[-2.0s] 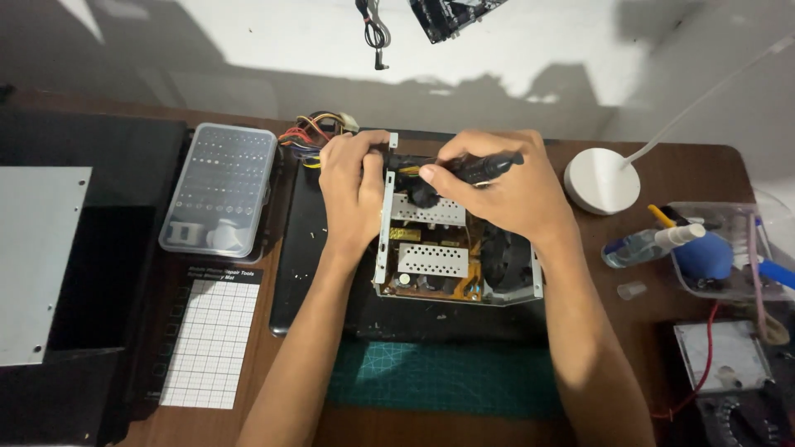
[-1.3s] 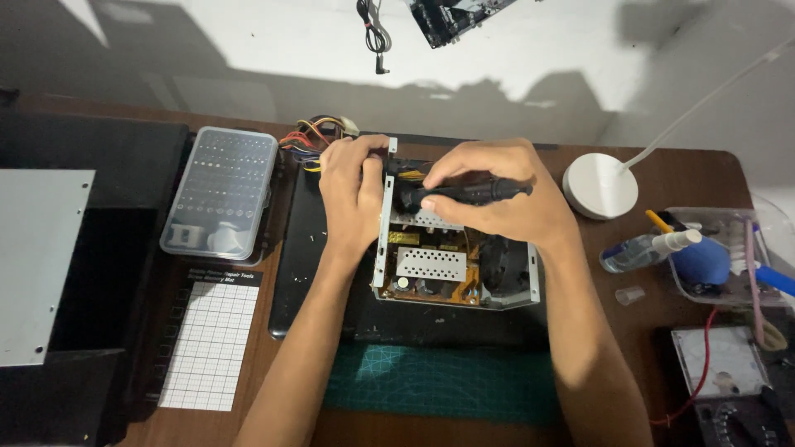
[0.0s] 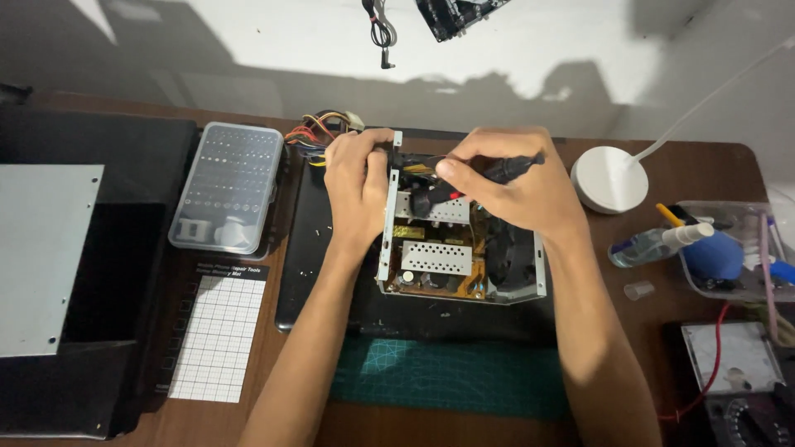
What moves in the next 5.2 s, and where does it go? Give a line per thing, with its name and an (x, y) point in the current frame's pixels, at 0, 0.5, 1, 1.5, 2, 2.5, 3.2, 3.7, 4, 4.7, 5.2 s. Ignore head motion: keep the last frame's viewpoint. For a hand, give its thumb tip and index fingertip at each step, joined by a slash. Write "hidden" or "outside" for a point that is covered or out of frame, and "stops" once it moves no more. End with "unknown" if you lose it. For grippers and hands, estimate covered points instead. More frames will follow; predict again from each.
black cleaning brush: (479, 180) (482, 175) (500, 165) (483, 172) (487, 165) (486, 169) (483, 168) (484, 171) (482, 168) (481, 177) (480, 178)
right hand: (442, 158)/(444, 186) (444, 160)/(446, 187) (441, 171)/(467, 180) (441, 159)/(472, 189) (440, 150)/(465, 180) (435, 153)/(458, 182) (437, 157)/(468, 185) (426, 177)/(457, 190) (429, 168)/(463, 192) (436, 161)/(450, 186) (437, 164)/(440, 172)

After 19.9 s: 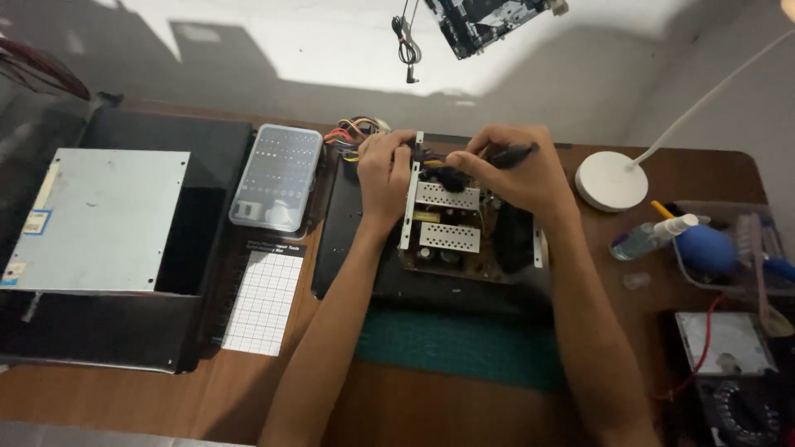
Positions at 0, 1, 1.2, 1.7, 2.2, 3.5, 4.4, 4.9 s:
black cleaning brush: (491, 163) (491, 163) (490, 162) (490, 162) (489, 163) (477, 165) stops
right hand: (446, 155)/(461, 160) (449, 153)/(463, 156) (448, 153)/(463, 158) (448, 150)/(463, 158) (448, 151)/(464, 158) (442, 152)/(454, 164) (431, 174)/(441, 163) (443, 153)/(451, 162)

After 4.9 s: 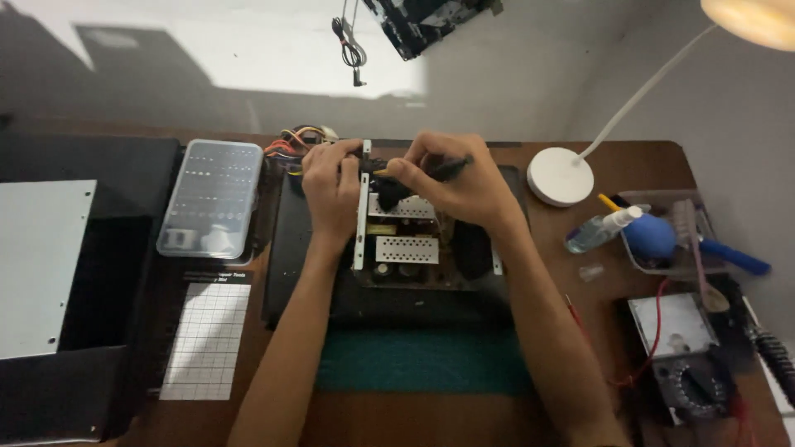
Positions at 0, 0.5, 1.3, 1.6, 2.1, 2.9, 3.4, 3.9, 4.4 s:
black cleaning brush: (426, 178) (440, 168) (439, 174) (425, 182) (430, 195) (420, 191) (420, 177) (420, 181) (424, 176)
right hand: (389, 164)/(399, 173) (404, 138)/(421, 168) (399, 148)/(422, 170) (386, 167)/(404, 181) (386, 183)/(422, 206) (384, 188)/(390, 200) (387, 176)/(392, 187) (389, 187)/(392, 196) (393, 162)/(408, 186)

